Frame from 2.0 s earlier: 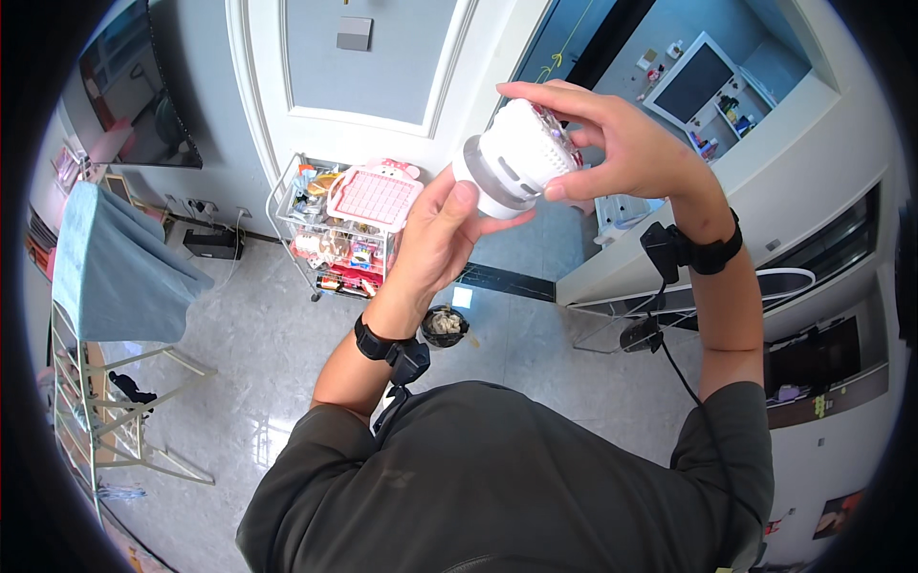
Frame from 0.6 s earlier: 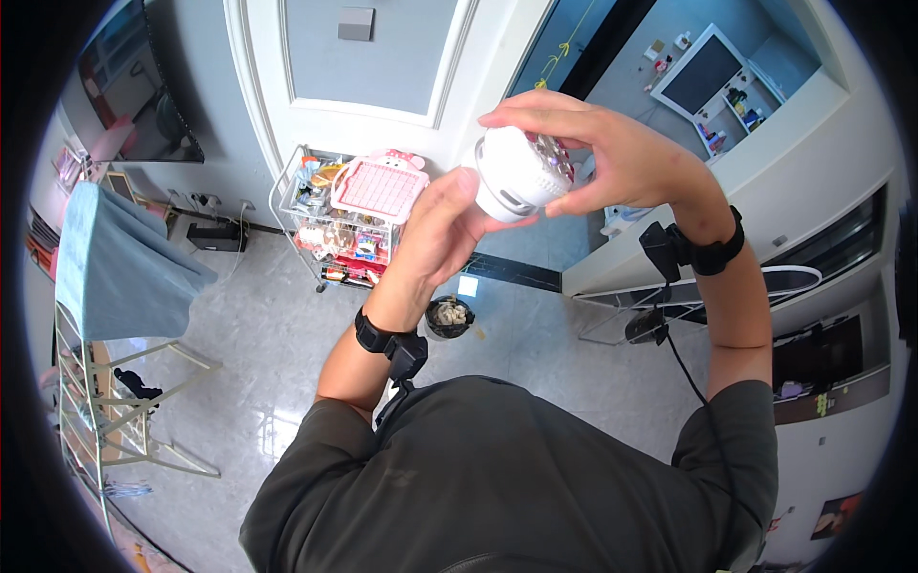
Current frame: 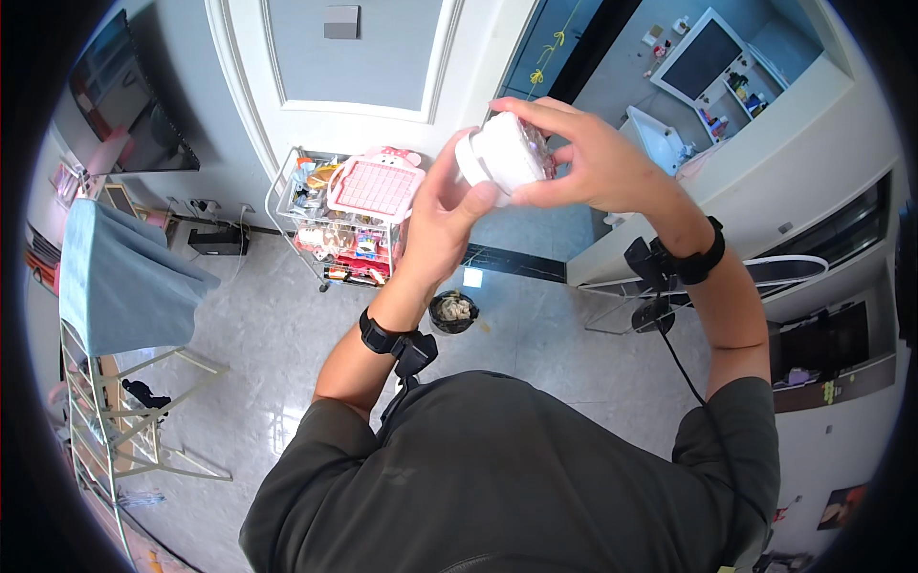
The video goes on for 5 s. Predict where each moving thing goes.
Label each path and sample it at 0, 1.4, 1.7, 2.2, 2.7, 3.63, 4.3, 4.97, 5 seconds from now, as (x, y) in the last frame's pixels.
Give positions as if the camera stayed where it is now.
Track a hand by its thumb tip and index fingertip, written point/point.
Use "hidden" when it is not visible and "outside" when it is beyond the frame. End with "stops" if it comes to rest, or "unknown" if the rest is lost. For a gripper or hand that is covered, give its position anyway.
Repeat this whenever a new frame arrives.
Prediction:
white pearl-decorated mini vacuum body: (511, 152) (522, 145) (513, 161) (546, 173) (538, 228) (492, 288) (563, 210) (573, 194) (574, 193)
round white base cup: (475, 168) (443, 188) (445, 193) (445, 196) (456, 198) (470, 200) (463, 204) (481, 205) (481, 205)
smoky translucent round insert: hidden (451, 175) (450, 185) (445, 192) (456, 198) (469, 200) (463, 203) (482, 203) (483, 203)
left hand: (491, 176)/(480, 127) (440, 186)/(443, 138) (426, 173)/(446, 144) (420, 174)/(459, 147) (438, 177)/(472, 150) (447, 164)/(480, 147) (441, 173)/(488, 163) (435, 182)/(489, 156) (434, 181)/(489, 155)
right hand: (528, 190)/(497, 108) (529, 156)/(515, 100) (525, 171)/(506, 116) (582, 136)/(522, 135) (536, 236)/(501, 185) (487, 308)/(469, 237) (589, 176)/(536, 168) (620, 148)/(541, 148) (620, 147)/(541, 146)

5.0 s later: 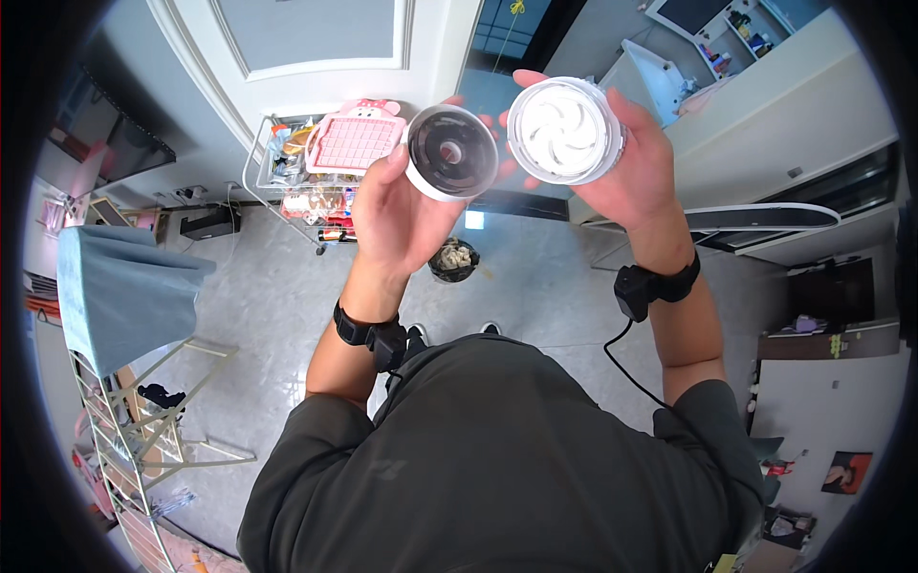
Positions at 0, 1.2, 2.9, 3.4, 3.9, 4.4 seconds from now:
white pearl-decorated mini vacuum body: (564, 132) (565, 140) (505, 250) (531, 234) (547, 213) (537, 215)
round white base cup: (450, 155) (440, 159) (436, 172) (448, 173) (465, 160) (455, 160)
smoky translucent round insert: (452, 152) (440, 155) (450, 167) (458, 166) (476, 157) (470, 157)
left hand: (387, 135)/(456, 95) (327, 152)/(440, 88) (410, 146)/(458, 141) (415, 137)/(461, 129) (437, 133)/(482, 123) (434, 134)/(473, 129)
right hand: (619, 74)/(520, 78) (634, 103)/(539, 62) (511, 276)/(465, 194) (538, 269)/(486, 192) (580, 228)/(510, 165) (521, 220)/(499, 176)

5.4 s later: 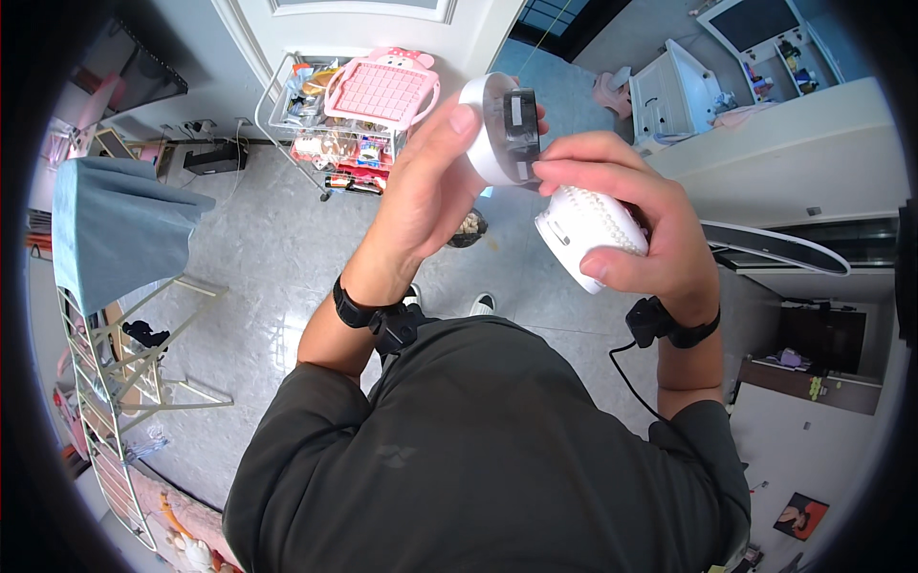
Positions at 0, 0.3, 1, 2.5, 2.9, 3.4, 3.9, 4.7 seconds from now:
white pearl-decorated mini vacuum body: (590, 233) (592, 243) (605, 247) (584, 145) (567, 118) (577, 109) (574, 117) (563, 122)
round white base cup: (485, 132) (492, 141) (508, 162) (513, 150) (514, 150) (518, 148) (512, 145) (520, 158)
smoky translucent round insert: (512, 132) (516, 140) (538, 157) (530, 153) (531, 151) (535, 148) (532, 144) (536, 157)
right hand: (589, 262)/(546, 177) (592, 272)/(549, 184) (604, 271)/(565, 189) (555, 152)/(559, 115) (546, 140)/(546, 109) (563, 134)/(561, 111) (554, 145)/(552, 115) (560, 147)/(559, 132)

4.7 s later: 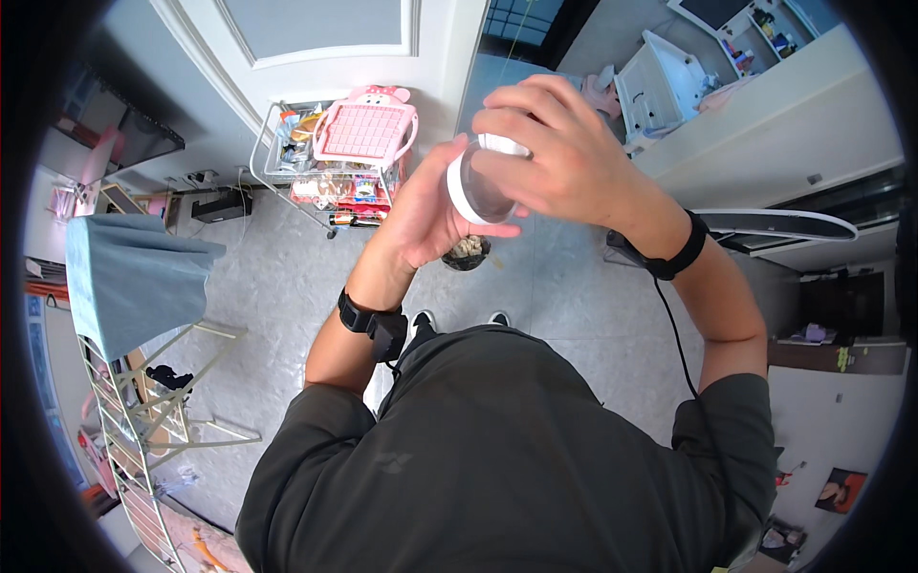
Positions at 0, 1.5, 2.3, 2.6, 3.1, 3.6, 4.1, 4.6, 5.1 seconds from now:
white pearl-decorated mini vacuum body: (505, 145) (584, 142) (584, 169) (548, 156) (519, 150) (508, 179) (522, 160) (573, 143) (568, 142)
round white base cup: (476, 185) (484, 182) (466, 183) (472, 181) (465, 182) (468, 179) (463, 177) (467, 165) (467, 159)
smoky translucent round insert: (488, 182) (520, 161) (518, 183) (484, 179) (466, 181) (469, 179) (465, 177) (470, 163) (473, 157)
left hand: (459, 127)/(512, 148) (440, 125)/(515, 143) (422, 132)/(491, 145) (429, 134)/(497, 145) (423, 141)/(480, 147) (432, 137)/(482, 139) (422, 137)/(481, 140) (411, 139)/(479, 118) (412, 162)/(473, 117)
right hand: (507, 169)/(502, 155) (548, 153)/(562, 139) (556, 192)/(556, 181) (537, 186)/(535, 175) (508, 194)/(505, 180) (491, 211)/(474, 146) (489, 182)/(488, 117) (603, 110)/(553, 99) (608, 121)/(548, 93)

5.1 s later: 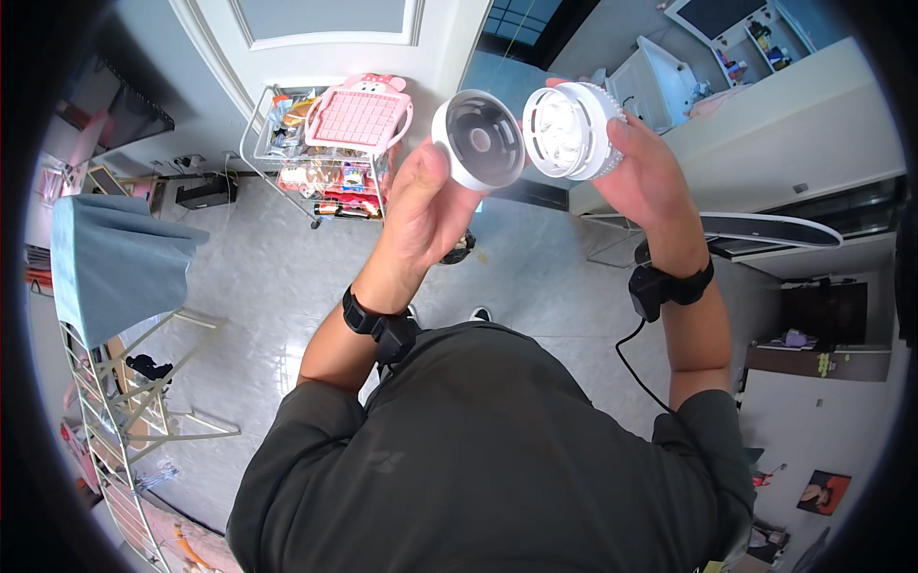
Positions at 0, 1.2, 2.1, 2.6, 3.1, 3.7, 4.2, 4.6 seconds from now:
white pearl-decorated mini vacuum body: (572, 130) (596, 142) (591, 159) (586, 156) (573, 162) (559, 153) (601, 151) (592, 155)
round white base cup: (475, 140) (468, 162) (477, 162) (490, 171) (493, 171) (495, 171) (481, 175) (479, 173)
smoky translucent round insert: (480, 139) (474, 159) (483, 152) (502, 165) (504, 163) (504, 163) (482, 173) (481, 172)
left hand: (422, 138)/(480, 101) (401, 186)/(480, 110) (406, 132)/(492, 127) (425, 137)/(508, 129) (428, 122)/(519, 132) (439, 109)/(527, 127) (413, 113)/(526, 135) (419, 114)/(523, 134)
right hand: (614, 112)/(554, 84) (629, 206)/(579, 63) (600, 222)/(582, 74) (596, 219)/(596, 79) (601, 219)/(570, 95) (593, 200)/(551, 100) (638, 199)/(615, 75) (634, 228)/(607, 78)

